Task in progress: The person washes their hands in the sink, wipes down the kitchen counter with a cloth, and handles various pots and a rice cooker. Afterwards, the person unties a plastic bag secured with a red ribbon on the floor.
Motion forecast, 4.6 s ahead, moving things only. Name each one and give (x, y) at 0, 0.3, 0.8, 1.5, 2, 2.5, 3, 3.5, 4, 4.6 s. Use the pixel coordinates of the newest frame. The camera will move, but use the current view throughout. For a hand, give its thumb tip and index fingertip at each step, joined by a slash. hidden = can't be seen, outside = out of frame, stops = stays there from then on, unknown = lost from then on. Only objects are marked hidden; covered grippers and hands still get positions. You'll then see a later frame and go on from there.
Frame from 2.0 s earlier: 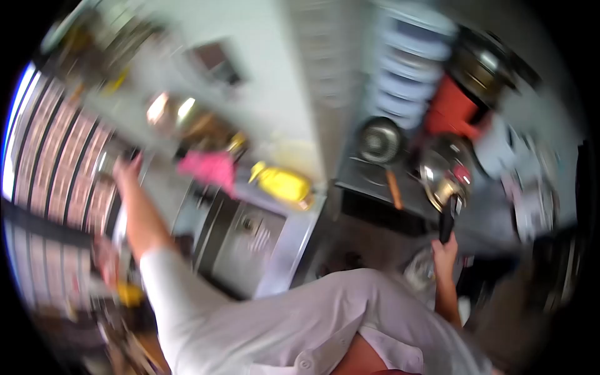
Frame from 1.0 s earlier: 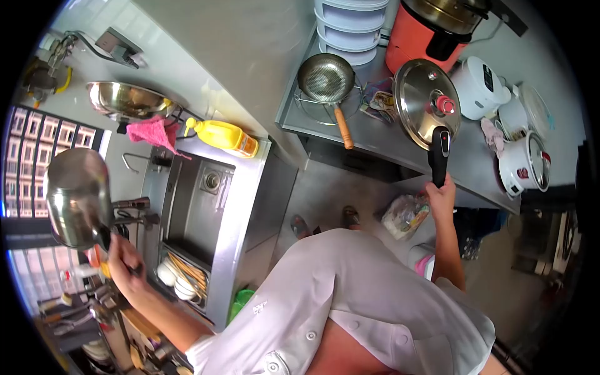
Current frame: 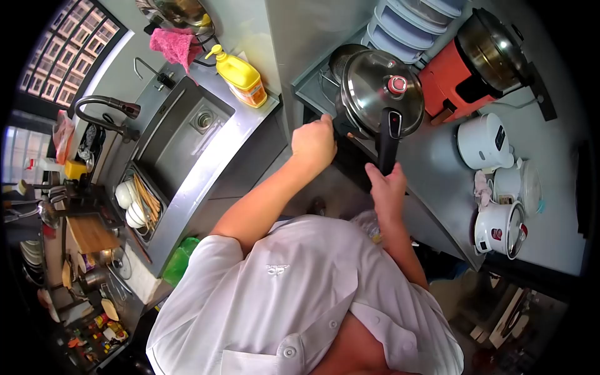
steel pressure cooker pot: (361, 105) (361, 108) (356, 101) (360, 79) (351, 52) (358, 68) (359, 65) (360, 68) (367, 59) (364, 68)
pressure cooker lid with black handle and red valve: (382, 94) (386, 94) (383, 89) (357, 63) (347, 28) (358, 48) (361, 53) (359, 56) (366, 49) (364, 52)
small steel pan with wooden handle: (345, 58) (345, 58) (345, 58) (345, 58) (381, 75) (454, 112) (383, 28) (367, 28) stops
left hand: (330, 142)/(324, 127) (334, 139)/(325, 127) (326, 129)/(322, 118) (317, 110)/(309, 97) (314, 79)/(304, 72) (327, 87)/(319, 79) (325, 75)/(323, 67) (321, 69)/(319, 54) (327, 67)/(324, 60) (305, 83)/(301, 78)
right hand: (370, 164)/(377, 164) (359, 152)/(365, 165) (351, 139)/(361, 152) (375, 130)/(366, 135) (351, 110)/(354, 117) (430, 160)/(421, 165) (412, 85)/(420, 69) (392, 81)/(407, 66) (356, 75)/(358, 75) (374, 83)/(370, 89)

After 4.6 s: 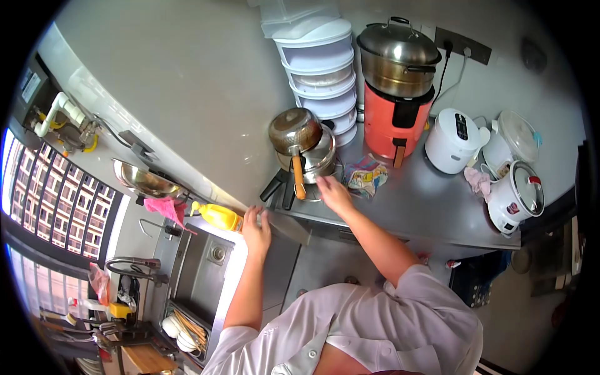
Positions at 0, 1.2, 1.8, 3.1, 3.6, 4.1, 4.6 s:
multicolored cloth: (367, 177) (395, 188) (419, 180) (441, 198) (449, 190) stops
left hand: (264, 212)/(260, 209) (286, 317)/(282, 318) (295, 311)/(291, 312) (466, 163)/(458, 127) (467, 140)/(449, 116) (466, 135)/(451, 110) (463, 105)/(450, 92)
right hand: (319, 178)/(322, 181) (402, 190)/(403, 180) (424, 183)/(427, 174) (440, 203)/(449, 192) (455, 188)/(468, 177) (457, 171)/(466, 163) (468, 178)/(472, 174)

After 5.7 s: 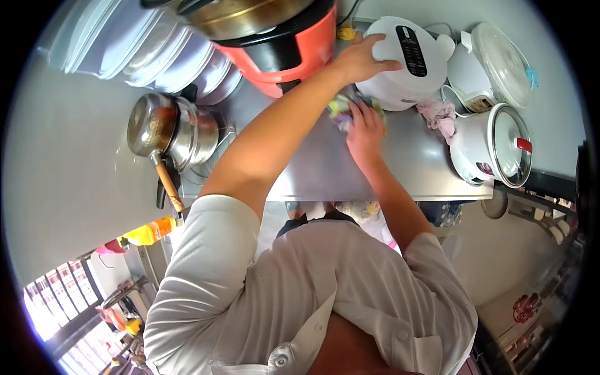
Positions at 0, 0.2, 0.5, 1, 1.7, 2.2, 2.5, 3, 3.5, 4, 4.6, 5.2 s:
multicolored cloth: (351, 111) (328, 81) (338, 92) (343, 126) (398, 156) (339, 174) (418, 135) (301, 169) (309, 158) (257, 196) (274, 170) (378, 178)
left hand: (398, 68)/(376, 37) (369, 111)/(360, 88) (291, 203)/(289, 191) (264, 218)/(264, 213) (324, 199)/(336, 205) (330, 198)/(343, 202) (316, 199)/(329, 201) (276, 194)/(291, 194) (262, 195)/(268, 189) (263, 192)/(268, 187) (263, 193)/(269, 189) (281, 209)/(287, 209)
right hand: (352, 119)/(355, 102) (349, 91)/(350, 75) (333, 92)/(343, 82) (352, 128)/(355, 120) (406, 157)/(410, 142) (355, 175)/(358, 159) (423, 138)/(430, 127) (314, 166)/(305, 153) (316, 157)/(310, 144) (265, 193)/(251, 187) (279, 166)/(273, 154) (385, 184)/(386, 172)

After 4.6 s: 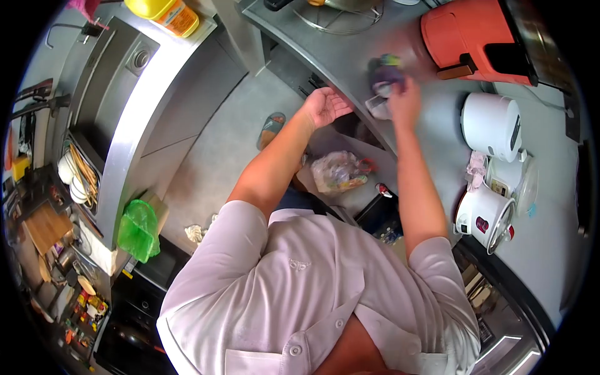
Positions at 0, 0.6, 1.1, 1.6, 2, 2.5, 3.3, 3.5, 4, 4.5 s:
multicolored cloth: (384, 84) (452, 172) (431, 135) (421, 126) (427, 124) (432, 137) stops
left hand: (335, 89)/(348, 92) (336, 121)/(341, 126) (356, 126)/(355, 134) (175, 234)/(179, 239) (124, 278)/(125, 276) (127, 240)/(128, 231) (126, 244)/(131, 245) (121, 245)/(124, 244) (111, 243)/(112, 239) (198, 152)/(199, 149)
right hand: (395, 87)/(401, 74) (450, 179)/(461, 172) (427, 146)/(437, 141) (425, 128)/(432, 115) (425, 134)/(446, 129) (437, 194)/(452, 193) (408, 227)/(417, 224) (392, 238)/(401, 236) (397, 228)/(402, 226) (469, 161)/(483, 168)

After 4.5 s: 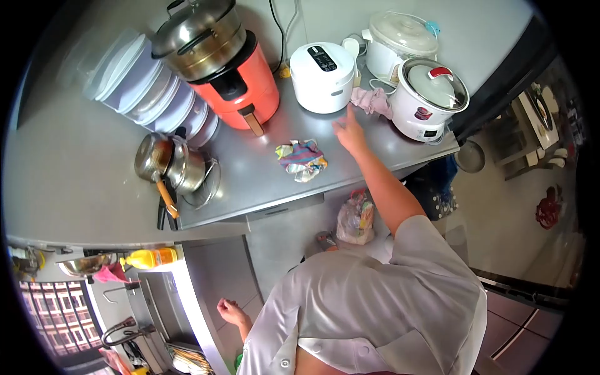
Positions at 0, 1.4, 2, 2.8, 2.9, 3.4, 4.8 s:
left hand: (225, 301)/(225, 300) (226, 201)/(229, 202) (226, 223)/(232, 220) outside outside (235, 355)/(234, 355) (300, 61)/(294, 60)
right hand: (337, 124)/(352, 105) (322, 41)/(324, 40) (226, 215)/(223, 213) (256, 309)/(252, 305) (266, 292)/(263, 288) (328, 133)/(346, 115) (340, 52)/(343, 49)

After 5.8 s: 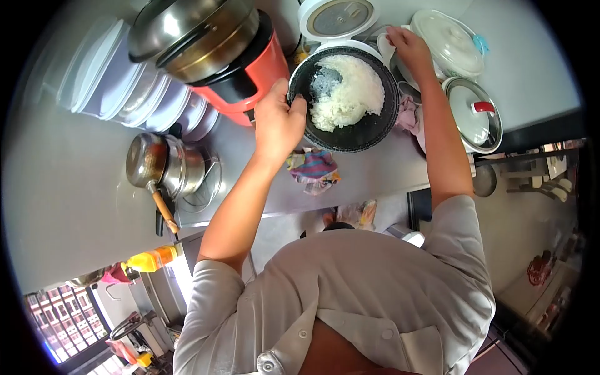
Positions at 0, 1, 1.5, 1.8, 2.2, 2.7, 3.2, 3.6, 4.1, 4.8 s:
inner pot with cooked rice: (343, 98) (252, 190) stops
plastic trash bag with red drawstring: (356, 215) (356, 215) (356, 215) (354, 213) (354, 213) (348, 228) (323, 218) (325, 216) (325, 216) (335, 216)
left hand: (298, 98)/(296, 98) (235, 207)/(234, 203) (294, 263)/(296, 264) (328, 256)/(327, 258) (344, 217)/(336, 214) (341, 232)/(344, 233) (345, 241)/(346, 240) (350, 242)/(351, 239) (339, 238)/(342, 239) (338, 235)/(340, 237)
right hand: (391, 33)/(391, 33) (369, 277)/(371, 274) (365, 189)/(365, 191) (366, 191)/(367, 190) (364, 194)/(364, 195) (365, 233)/(364, 235) (343, 219)/(348, 215) (337, 219)/(343, 213) (346, 215)/(351, 217) (344, 231)/(345, 233)

